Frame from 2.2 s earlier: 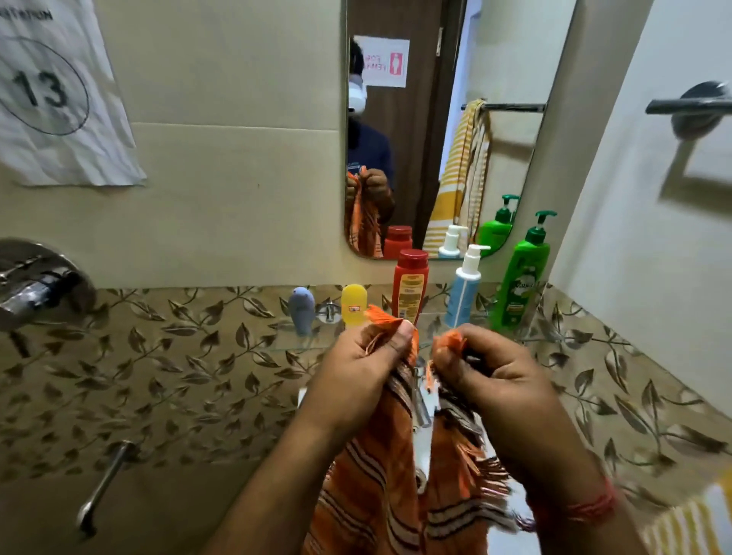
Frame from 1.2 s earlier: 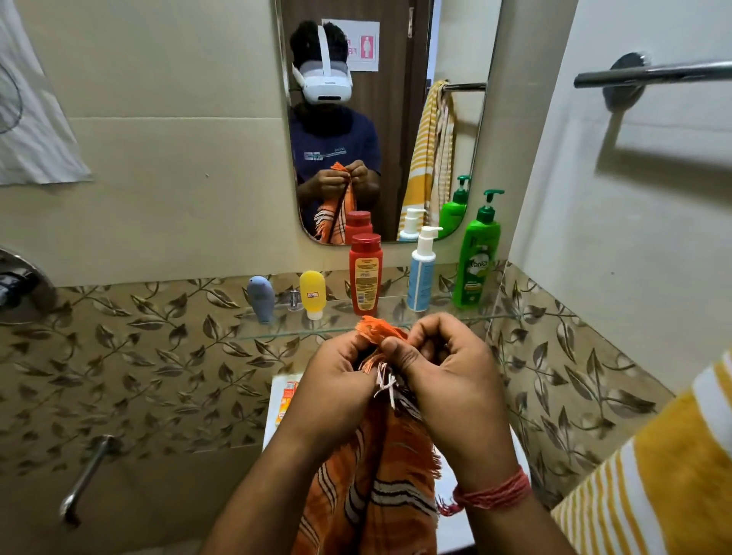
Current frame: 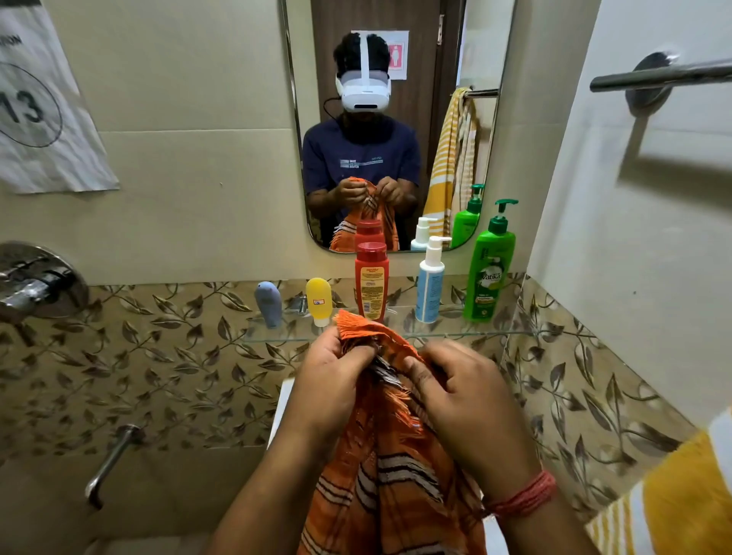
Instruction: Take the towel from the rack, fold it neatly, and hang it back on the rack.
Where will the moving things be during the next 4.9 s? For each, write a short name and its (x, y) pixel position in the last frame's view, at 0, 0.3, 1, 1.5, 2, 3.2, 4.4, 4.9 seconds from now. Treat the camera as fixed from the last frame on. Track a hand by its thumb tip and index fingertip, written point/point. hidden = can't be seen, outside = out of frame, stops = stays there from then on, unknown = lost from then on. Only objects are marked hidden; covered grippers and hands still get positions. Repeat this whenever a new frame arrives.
orange plaid towel: (389, 458) (385, 450) (367, 435) (365, 429) (371, 430) (338, 449) (299, 441) (305, 439)
left hand: (371, 340)/(385, 329) (378, 323)/(380, 316) (354, 298)/(359, 294) (320, 287)/(329, 293) (313, 285)/(322, 293) (267, 284)/(268, 292) (266, 279)/(274, 280) (276, 274)/(284, 276)
right hand: (407, 357)/(412, 376) (395, 351)/(407, 374) (398, 364)/(391, 374) (387, 394)/(396, 405) (416, 370)/(404, 364) (384, 417)/(380, 411) (335, 399)/(324, 405) (338, 391)/(331, 395)

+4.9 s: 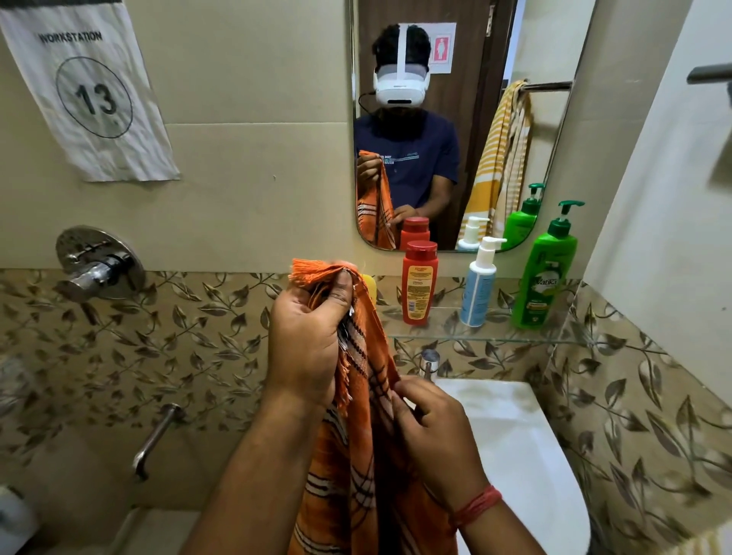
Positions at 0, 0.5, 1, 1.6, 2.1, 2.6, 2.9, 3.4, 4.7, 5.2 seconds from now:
orange plaid towel: (364, 441) (372, 432) (391, 448) (403, 436) (429, 482) (438, 474) (426, 463) (400, 447) (383, 459) (409, 481)
left hand: (343, 271)/(352, 274) (315, 273)/(320, 277) (271, 275)/(278, 281) (290, 272)/(294, 280) (451, 381)/(448, 359) (447, 359)/(445, 363) (414, 307)/(418, 317) (301, 272)/(306, 278) (246, 291)/(253, 297) (242, 295)/(249, 303)
right hand: (392, 393)/(383, 397) (429, 400)/(427, 413) (423, 437)/(451, 434) (489, 399)/(489, 419) (439, 363)/(427, 382) (452, 385)/(469, 407) (454, 435)/(443, 431) (486, 463)/(510, 476) (542, 438)/(540, 446) (600, 415)/(601, 416)

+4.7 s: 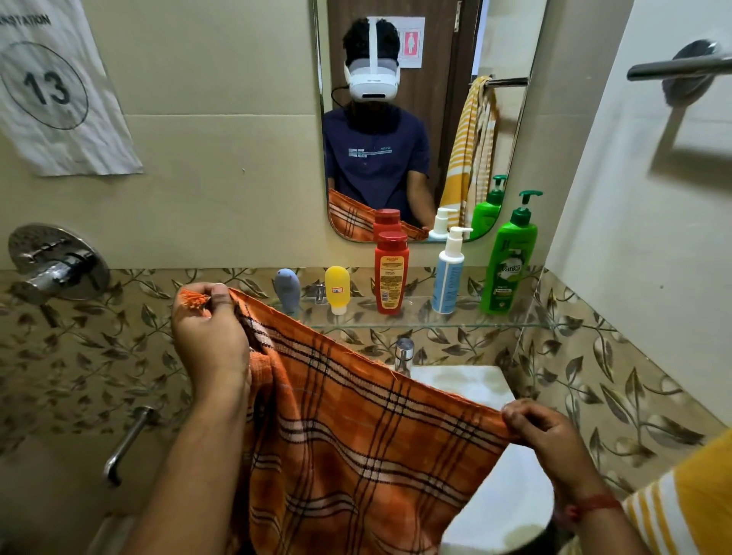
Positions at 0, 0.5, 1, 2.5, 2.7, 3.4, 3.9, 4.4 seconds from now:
orange plaid towel: (357, 441) (381, 459) (395, 529) (405, 535) (409, 531) (381, 479) (354, 421) (357, 413)
left hand: (215, 284)/(222, 289) (211, 288)/(218, 296) (321, 290)/(341, 298) (383, 394)/(399, 379) (393, 405)/(407, 386) (388, 347)/(394, 353) (294, 278)/(294, 278) (258, 280)/(257, 283)
right hand: (506, 413)/(505, 420) (555, 386)/(556, 388) (504, 417)/(500, 397) (387, 376)/(396, 382) (386, 380)/(398, 385) (389, 375)/(396, 388) (401, 467)/(403, 472) (446, 406)/(466, 416)

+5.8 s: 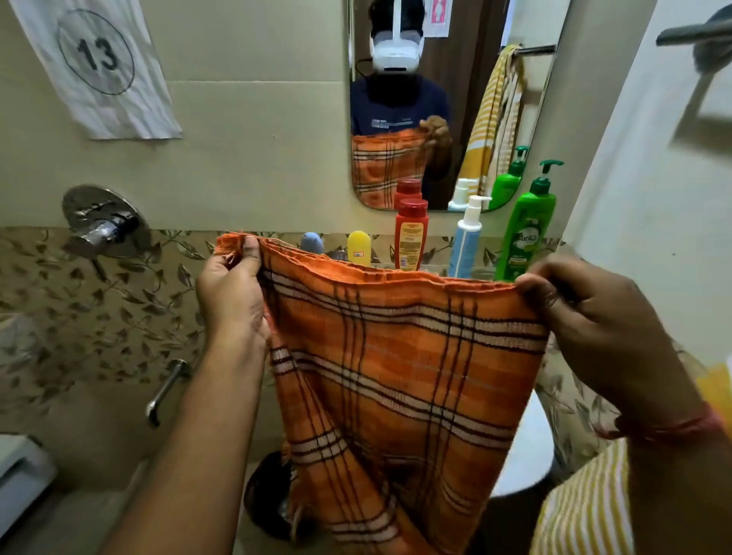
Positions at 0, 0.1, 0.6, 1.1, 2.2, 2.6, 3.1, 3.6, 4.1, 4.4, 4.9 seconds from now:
orange plaid towel: (395, 395) (390, 402) (391, 409) (406, 410) (423, 377) (416, 367) (412, 360) (404, 350) (424, 334) (433, 329) (450, 322)
left hand: (258, 237)/(261, 243) (263, 244)/(265, 251) (262, 265)/(267, 269) (279, 270)/(281, 271) (358, 273)/(380, 279) (416, 270)/(422, 247) (419, 266)/(416, 251) (378, 256)/(376, 240) (371, 243)/(368, 223) (370, 224)/(369, 207) (404, 245)/(416, 243)
right hand: (523, 276)/(523, 302) (522, 293)/(525, 311) (535, 327)/(542, 321) (567, 312)/(571, 302) (494, 289)/(498, 285) (423, 282)/(431, 261) (420, 273)/(437, 235) (437, 318)/(444, 312) (487, 290)/(500, 293) (504, 261)/(504, 246) (521, 213)/(534, 179)

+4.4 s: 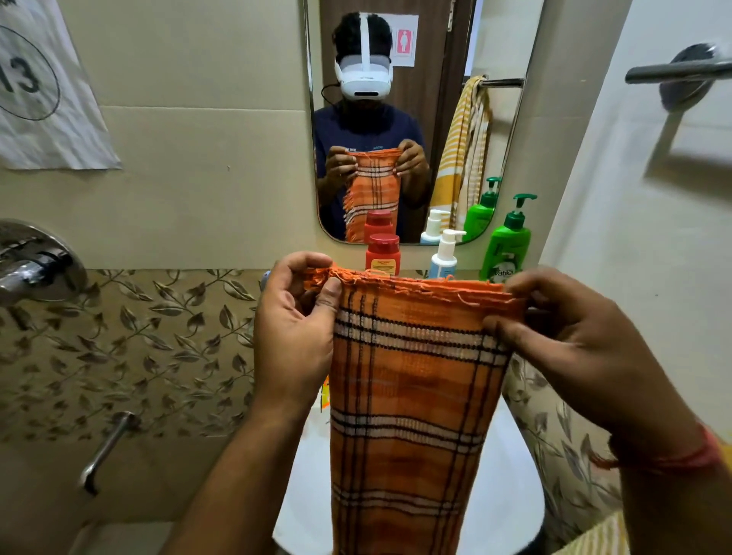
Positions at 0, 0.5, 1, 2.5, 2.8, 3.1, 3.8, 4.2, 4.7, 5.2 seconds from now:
orange plaid towel: (412, 412) (431, 398) (432, 376) (420, 406) (433, 426) (415, 429) (384, 398) (411, 402) (455, 384) (478, 365)
left hand: (333, 278)/(331, 260) (374, 307)/(388, 294) (413, 292)/(407, 276) (378, 312)/(346, 267) (395, 337)/(352, 267) (395, 336)/(366, 275) (363, 301)/(342, 263) (364, 323)/(369, 270) (405, 300)/(397, 259) (453, 251)/(449, 234)
right hand: (492, 326)/(492, 308) (509, 269)/(520, 229) (465, 362)/(465, 328) (463, 326)/(462, 293) (483, 334)/(483, 296) (454, 342)/(474, 294) (424, 360)/(456, 273) (455, 332)/(484, 287) (508, 327)/(530, 299) (538, 309)/(575, 267)

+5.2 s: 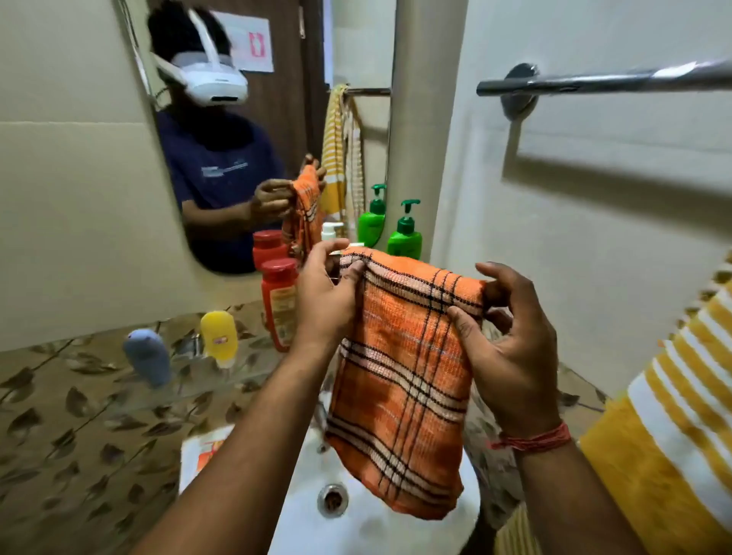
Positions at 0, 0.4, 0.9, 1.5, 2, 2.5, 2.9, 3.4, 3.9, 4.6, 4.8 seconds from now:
orange plaid towel: (406, 378) (447, 303) (560, 147) (608, 130) (561, 170) (560, 155) (563, 144) (551, 144) (554, 143) (538, 133) (507, 115)
left hand: (359, 261)/(352, 242) (424, 177)/(422, 158) (526, 35)/(560, 5) outside (597, 41)/(592, 73) (578, 13)/(564, 70) (496, 140)/(510, 138) (454, 180)/(448, 170) (537, 54)/(550, 30) (595, 75)/outside outside
right hand: (451, 309)/(477, 264) (533, 212)/(547, 171) outside outside (552, 120)/(598, 41) (540, 79)/(575, 77) (543, 90)/(578, 67) (544, 83)/(579, 63) (542, 86)/(569, 68) (725, 80)/outside outside

